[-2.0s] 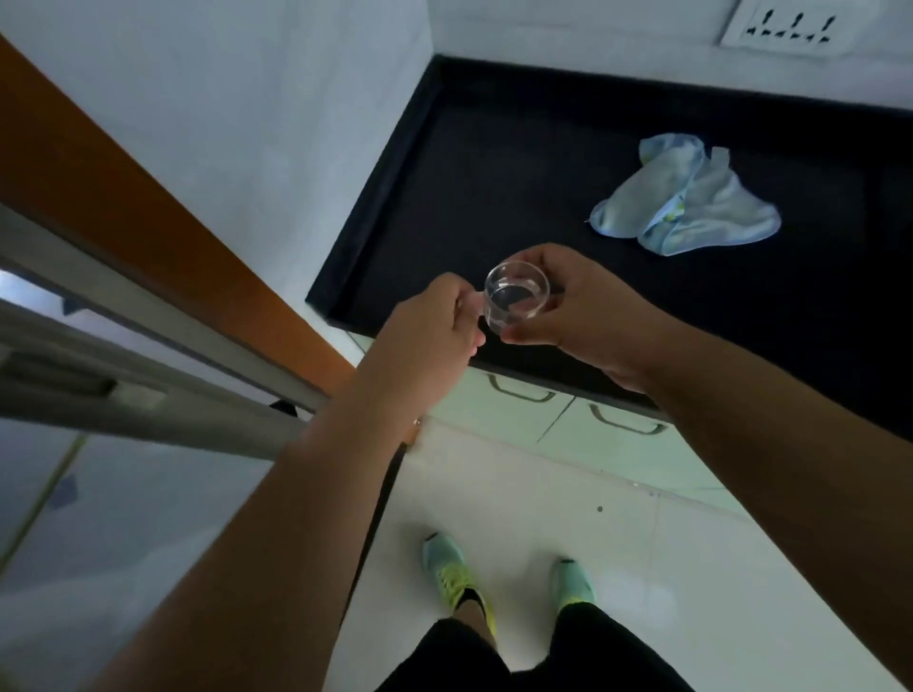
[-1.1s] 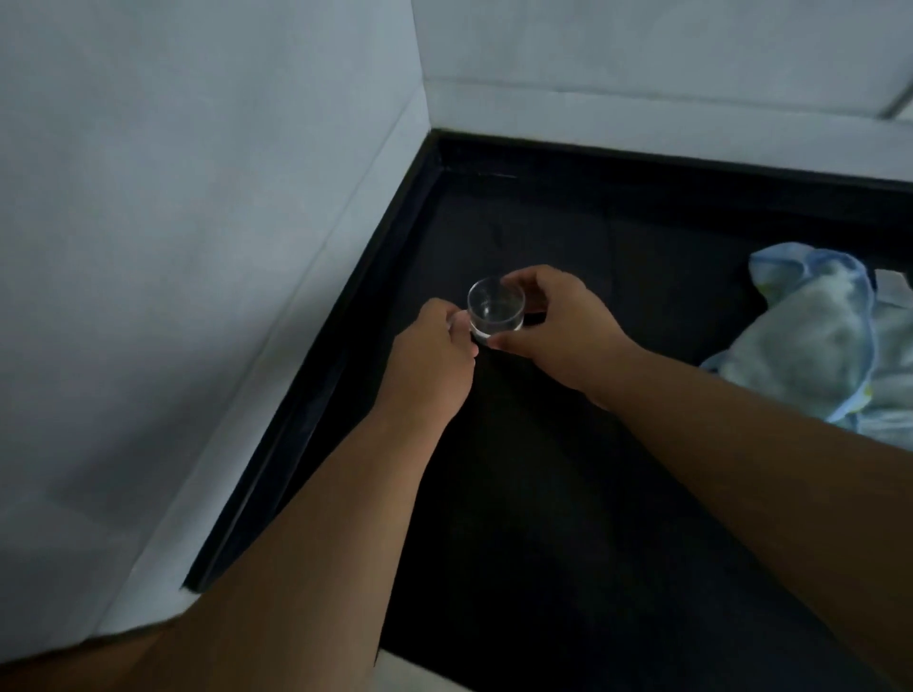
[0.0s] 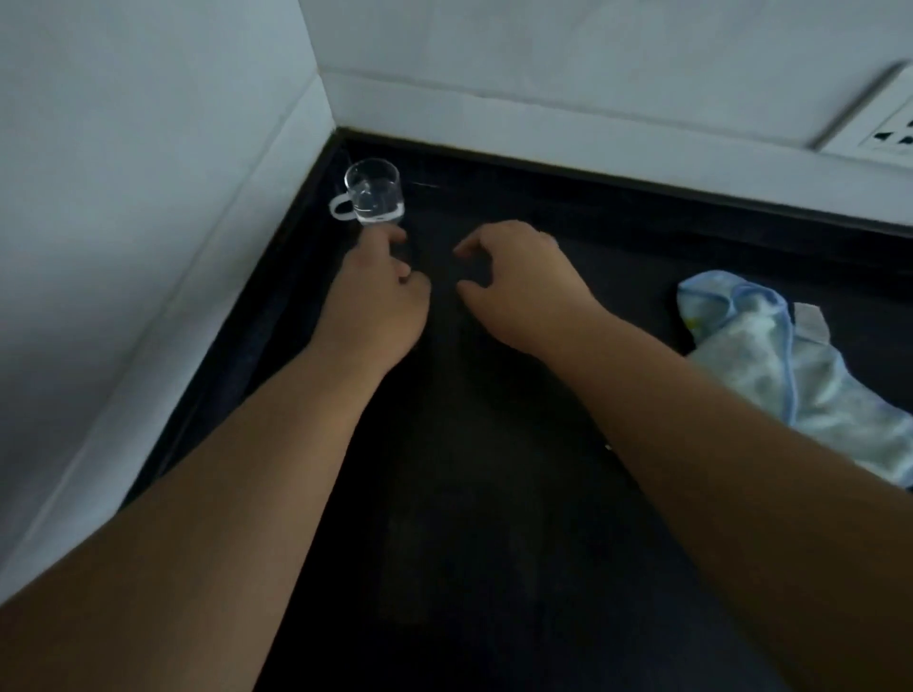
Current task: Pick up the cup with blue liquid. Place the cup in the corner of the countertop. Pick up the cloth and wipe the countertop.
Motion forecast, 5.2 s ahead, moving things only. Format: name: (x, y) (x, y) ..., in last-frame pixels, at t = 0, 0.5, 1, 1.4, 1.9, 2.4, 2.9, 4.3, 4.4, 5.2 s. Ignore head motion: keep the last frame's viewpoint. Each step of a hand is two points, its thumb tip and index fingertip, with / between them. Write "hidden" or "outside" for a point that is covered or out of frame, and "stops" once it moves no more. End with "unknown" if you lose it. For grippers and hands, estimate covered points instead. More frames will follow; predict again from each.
light blue polka-dot cloth: (785, 374) (765, 393) (656, 511) outside hidden hidden hidden hidden hidden hidden
left hand: (417, 276)/(403, 231) (656, 485)/(659, 407) outside/(707, 472) unknown
right hand: (462, 281)/(459, 239) (680, 462)/(670, 397) (823, 511)/(769, 500) unknown

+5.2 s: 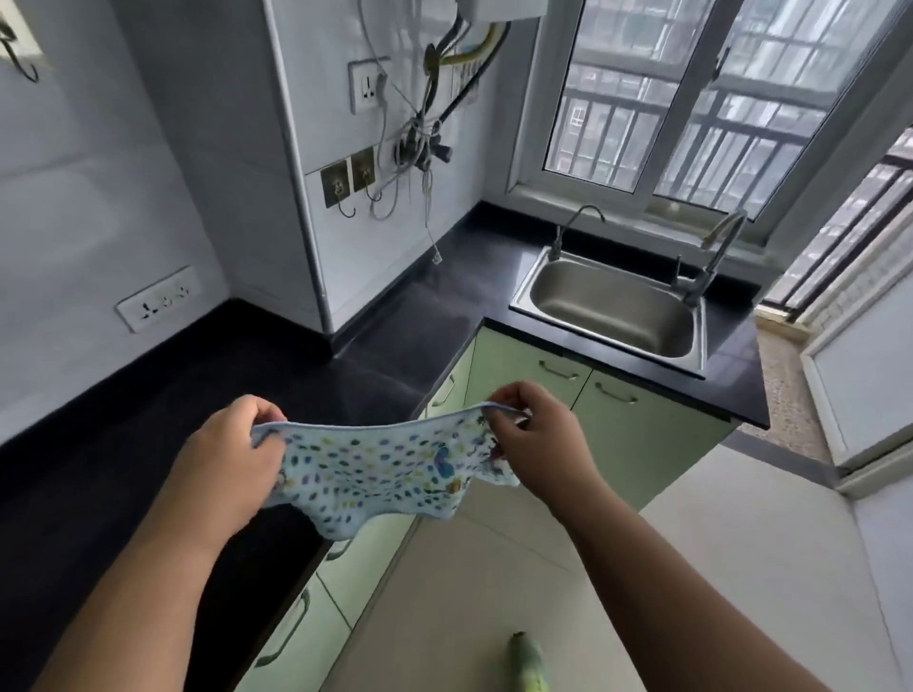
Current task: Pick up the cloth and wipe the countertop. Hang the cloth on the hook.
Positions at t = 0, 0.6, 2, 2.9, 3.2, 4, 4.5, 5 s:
light blue polka-dot cloth: (382, 468) (224, 422) (172, 448) (216, 483) (218, 488) (211, 423) (243, 510) (171, 450)
left hand: (270, 435)/(283, 430) (72, 479)/(88, 463) outside (194, 484)/(158, 473) (216, 500)/(176, 497) (214, 427)/(186, 417) (232, 537)/(221, 526) (92, 443)/(128, 425)
right hand: (493, 414)/(488, 411) (312, 335)/(309, 333) (201, 339)/(170, 340) (211, 464)/(201, 434) (205, 480)/(199, 440) (205, 416)/(210, 383) (236, 518)/(242, 488) (192, 416)/(175, 420)

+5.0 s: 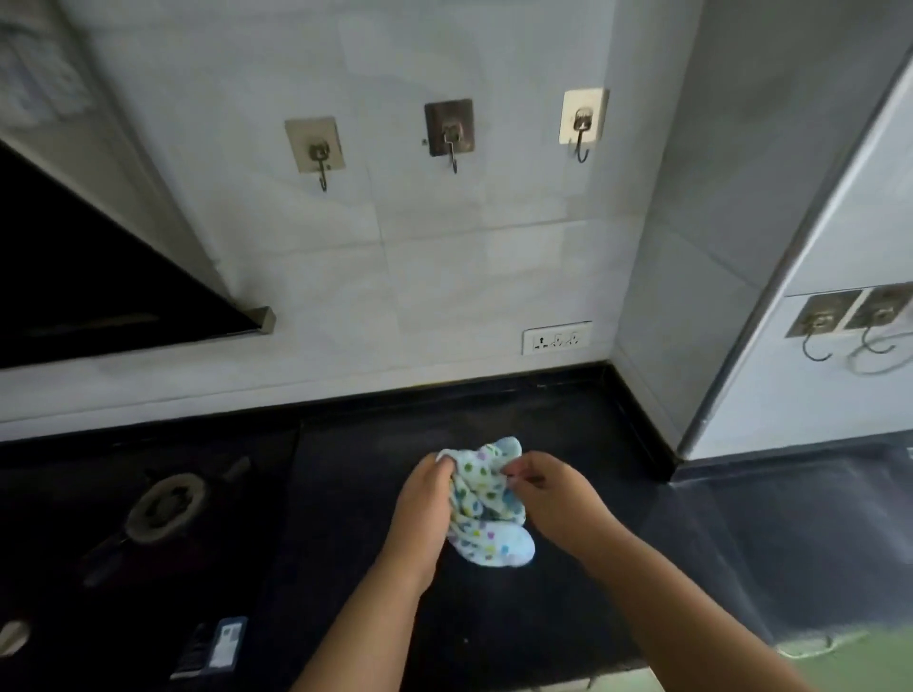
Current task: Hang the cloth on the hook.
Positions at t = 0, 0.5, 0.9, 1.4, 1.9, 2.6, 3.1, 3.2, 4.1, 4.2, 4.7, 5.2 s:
light blue polka-dot cloth: (485, 502) (491, 477) (486, 384) (486, 429) (468, 423) (468, 485) (477, 528) (465, 510) (417, 312) (428, 289) (481, 286) (461, 169)
left hand: (447, 459)/(473, 463) (459, 313)/(487, 319) (401, 355)/(406, 400) (444, 382)/(452, 368) (393, 353)/(433, 355) (408, 387)/(334, 343) (368, 405)/(383, 417) (363, 387)/(373, 401) (320, 217)/(330, 201) (357, 259)/(349, 203) (382, 212)/(384, 206) (389, 153)/(398, 113)
right hand: (516, 482)/(503, 475) (508, 376)/(474, 404) (481, 353)/(492, 357) (495, 350)/(510, 351) (512, 377)/(539, 386) (513, 416)/(512, 386) (547, 391)/(531, 383) (548, 415)/(527, 379) (546, 231)/(547, 219) (562, 229)/(559, 210) (578, 193)/(559, 199) (527, 125)/(502, 95)

